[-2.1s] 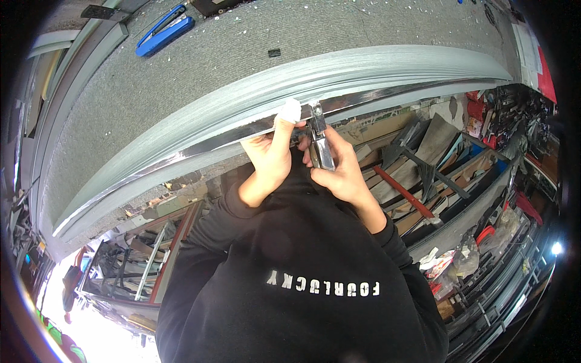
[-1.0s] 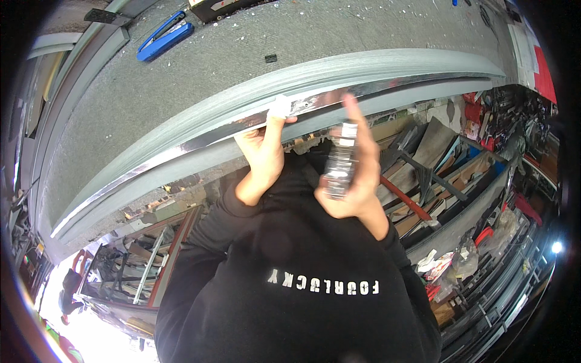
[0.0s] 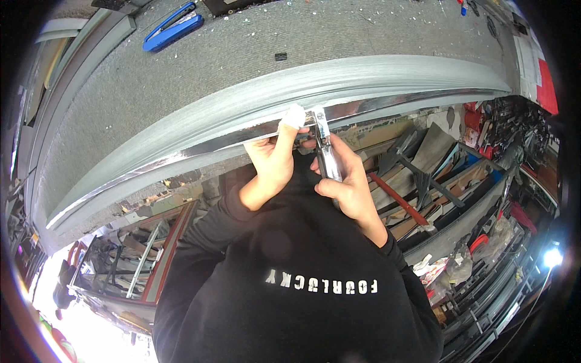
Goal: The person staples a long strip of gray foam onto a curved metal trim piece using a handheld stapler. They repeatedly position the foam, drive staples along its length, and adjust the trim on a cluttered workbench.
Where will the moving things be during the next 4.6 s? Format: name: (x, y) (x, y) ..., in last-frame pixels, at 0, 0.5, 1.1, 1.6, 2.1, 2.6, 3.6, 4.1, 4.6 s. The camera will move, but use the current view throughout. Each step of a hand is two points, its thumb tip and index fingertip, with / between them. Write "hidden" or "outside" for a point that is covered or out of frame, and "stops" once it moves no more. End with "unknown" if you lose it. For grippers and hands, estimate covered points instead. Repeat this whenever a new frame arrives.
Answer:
metal hole punch pliers: (325, 147) (323, 147) (322, 153) (344, 153) (425, 112) (470, 78) (491, 78) (489, 79) (495, 107)
stack of long shiny gray strips: (271, 114) (272, 115) (270, 113) (266, 110) (268, 112) (303, 95) (443, 74) (471, 77) (479, 70)
left hand: (292, 122)/(290, 116) (293, 125)/(292, 113) (291, 120)/(292, 109) (284, 113)/(286, 105) (277, 116)/(282, 123) (229, 126)/(245, 128) (438, 77)/(435, 82) (473, 79)/(469, 85) (486, 73)/(485, 78)
right hand: (318, 183)/(315, 135) (313, 177)/(316, 143) (315, 192)/(312, 148) (328, 194)/(335, 130) (403, 154)/(417, 102) (471, 97)/(460, 73) (492, 94)/(485, 76) (497, 98)/(484, 81) (502, 123)/(493, 101)

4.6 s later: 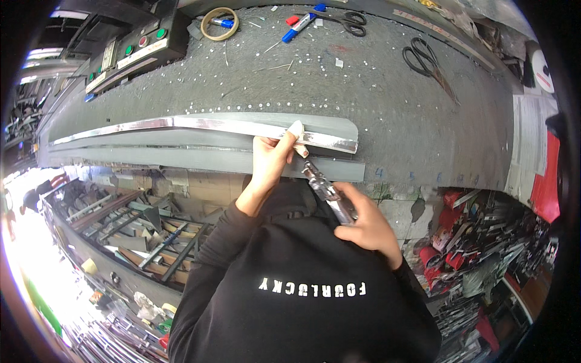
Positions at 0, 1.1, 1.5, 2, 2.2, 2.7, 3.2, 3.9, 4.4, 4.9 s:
metal hole punch pliers: (326, 192) (310, 178) (309, 173) (309, 173) (305, 176) (309, 179) stops
stack of long shiny gray strips: (182, 124) (196, 122) (199, 122) (199, 124) (198, 124) (201, 124) (198, 127) (202, 122) (201, 124) (197, 128)
left hand: (297, 129)/(302, 138) (298, 143)/(297, 148) (297, 144)/(295, 142) (297, 145)/(297, 142) (297, 145)/(296, 147) (298, 138)/(299, 141) (297, 148)/(298, 144) (297, 140)/(299, 141) (296, 138)/(298, 139) (297, 147)/(297, 149)
right hand: (335, 225)/(333, 183) (292, 202)/(307, 177) (291, 190)/(302, 174) (291, 192)/(297, 182) (286, 194)/(299, 172) (292, 204)/(304, 171) (295, 199)/(312, 172) (293, 200)/(302, 171) (296, 204)/(318, 171) (295, 203)/(306, 171)

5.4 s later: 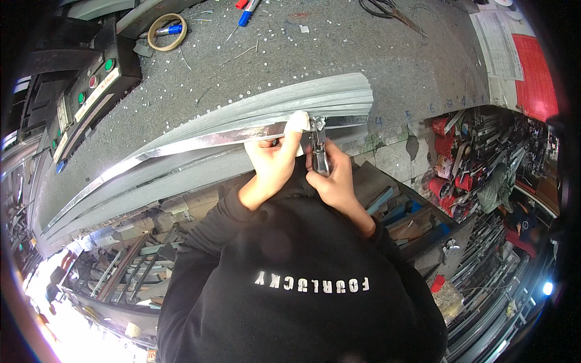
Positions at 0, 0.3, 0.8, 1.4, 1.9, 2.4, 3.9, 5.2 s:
metal hole punch pliers: (319, 148) (321, 150) (384, 64) (405, 70) stops
stack of long shiny gray strips: (189, 141) (190, 134) (155, 144) stops
small black-handled scissors: outside outside outside outside outside outside outside (347, 139)
left hand: (298, 120)/(298, 126) (292, 110)/(297, 112) (270, 66)/(325, 73) (353, 108)/(320, 58) (347, 117)/(323, 88) (366, 158)/(353, 104) (334, 130)/(322, 103) (316, 110)/(298, 88)
right hand: (310, 174)/(308, 149) (314, 182)/(313, 141) (375, 85)/(394, 70) (363, 110)/(366, 111) (369, 124)/(366, 129) (362, 151)/(358, 136) (337, 108)/(331, 105) (326, 194)/(338, 130)

